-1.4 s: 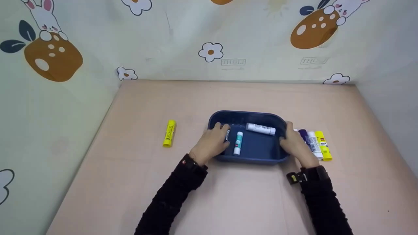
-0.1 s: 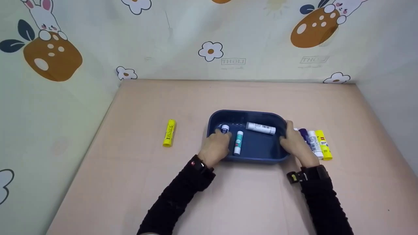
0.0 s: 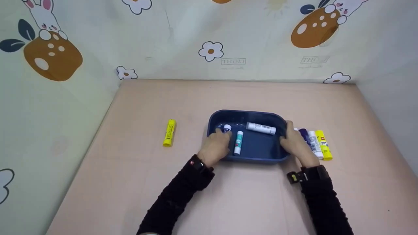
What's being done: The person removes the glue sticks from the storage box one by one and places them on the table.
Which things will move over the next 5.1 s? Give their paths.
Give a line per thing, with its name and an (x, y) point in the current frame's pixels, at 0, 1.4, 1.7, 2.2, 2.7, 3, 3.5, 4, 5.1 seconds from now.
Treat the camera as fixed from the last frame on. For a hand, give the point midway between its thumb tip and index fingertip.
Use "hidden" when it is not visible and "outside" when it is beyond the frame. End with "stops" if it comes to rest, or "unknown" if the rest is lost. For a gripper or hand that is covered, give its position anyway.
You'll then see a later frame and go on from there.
dark purple glue stick: (227, 130) (190, 117) (184, 130) (181, 132) (185, 132) (186, 133) (184, 133) hidden (178, 135)
left hand: (225, 145) (187, 111) (183, 120) (183, 122) (184, 124) (184, 128) (181, 127) (186, 119) (238, 154)

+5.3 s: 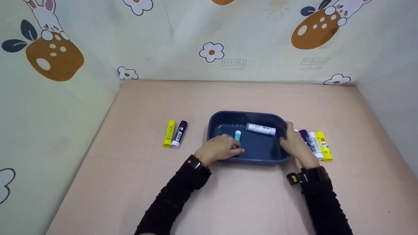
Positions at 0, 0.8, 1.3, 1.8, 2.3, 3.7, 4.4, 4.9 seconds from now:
teal and white glue stick: (237, 139) (233, 125) (200, 116) (186, 134) stops
left hand: (239, 154) (224, 129) (195, 113) (187, 128) (187, 128) (220, 125) (226, 134) (231, 134)

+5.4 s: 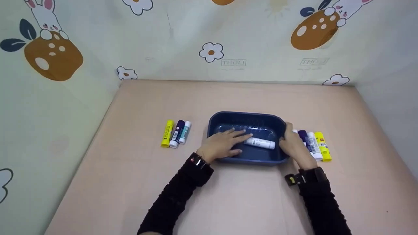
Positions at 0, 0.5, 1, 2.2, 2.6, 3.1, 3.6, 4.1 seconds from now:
white glue stick: (260, 142) (253, 144) (252, 150) (221, 123) (190, 119) (195, 131) (196, 130) (192, 131)
left hand: (245, 146) (238, 149) (237, 148) (219, 113) (192, 103) (198, 122) (193, 127) (189, 125)

